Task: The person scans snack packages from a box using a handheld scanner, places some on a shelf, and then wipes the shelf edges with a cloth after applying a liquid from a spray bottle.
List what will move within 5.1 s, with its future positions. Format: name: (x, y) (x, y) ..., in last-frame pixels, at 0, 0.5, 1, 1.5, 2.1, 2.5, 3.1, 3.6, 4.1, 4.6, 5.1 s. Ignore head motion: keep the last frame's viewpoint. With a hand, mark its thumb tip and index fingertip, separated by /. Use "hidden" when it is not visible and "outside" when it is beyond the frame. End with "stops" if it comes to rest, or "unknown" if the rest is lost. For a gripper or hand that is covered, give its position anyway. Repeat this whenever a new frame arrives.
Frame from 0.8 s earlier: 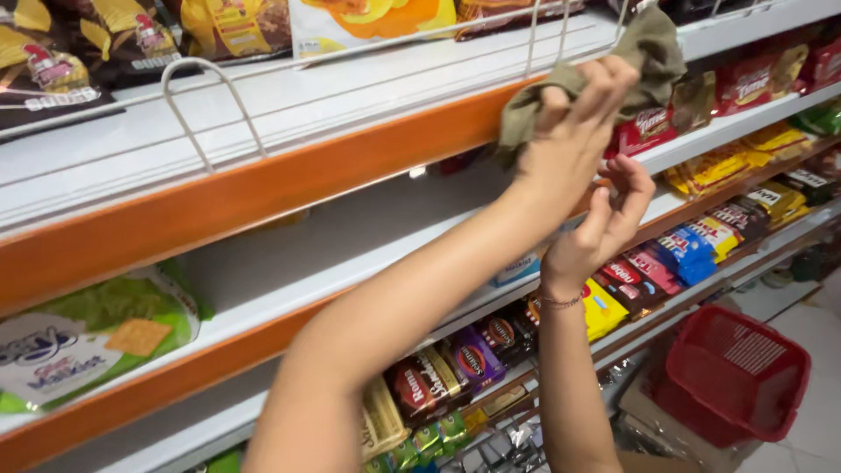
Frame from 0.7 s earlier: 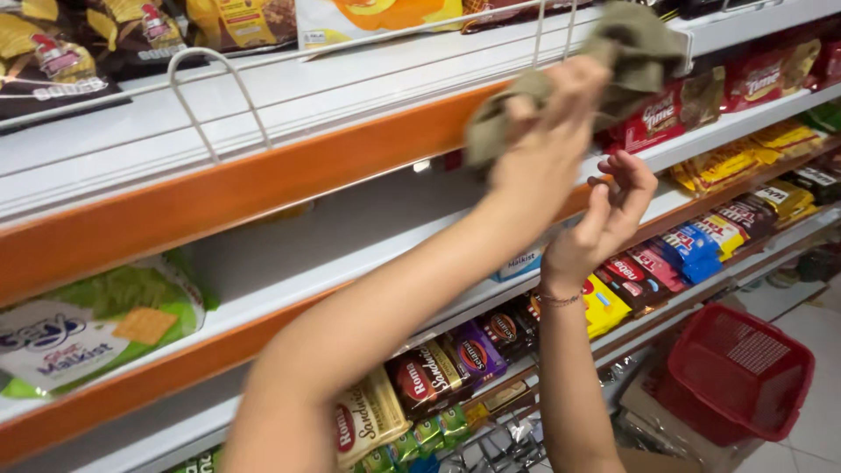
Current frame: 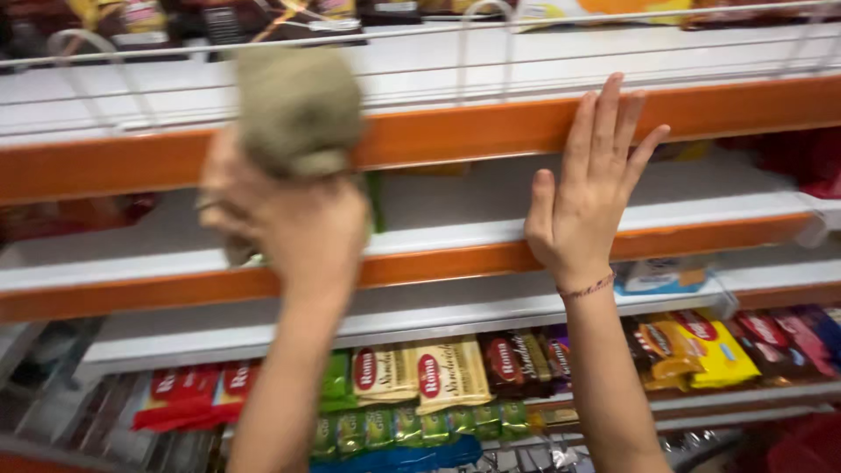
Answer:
olive green cloth: (297, 113) (160, 164) (175, 202) (171, 162) (30, 177) (178, 195) (571, 468) outside outside outside outside
left hand: (340, 176)/(315, 150) (166, 232)/(138, 214) (161, 267)/(22, 258) (133, 249)/(83, 223) (47, 222)/(10, 216) (132, 266)/(63, 249) outside/(550, 468) outside outside outside outside
right hand: (546, 160)/(590, 95) (474, 168)/(517, 89) (310, 227)/(335, 149) (248, 241)/(272, 158) (265, 252)/(288, 172) (278, 250)/(309, 170) outside/(559, 437) outside outside outside outside

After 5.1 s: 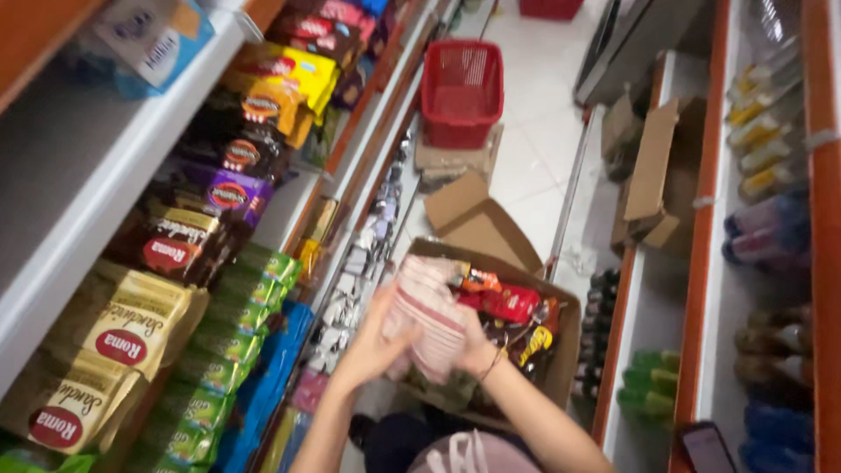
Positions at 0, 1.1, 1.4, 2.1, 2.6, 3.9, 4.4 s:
red and white checkered cloth: (427, 315) outside outside outside outside hidden hidden
left hand: (411, 325)/(391, 274) outside outside outside outside unknown
right hand: (444, 305)/(414, 300) outside outside outside outside outside outside

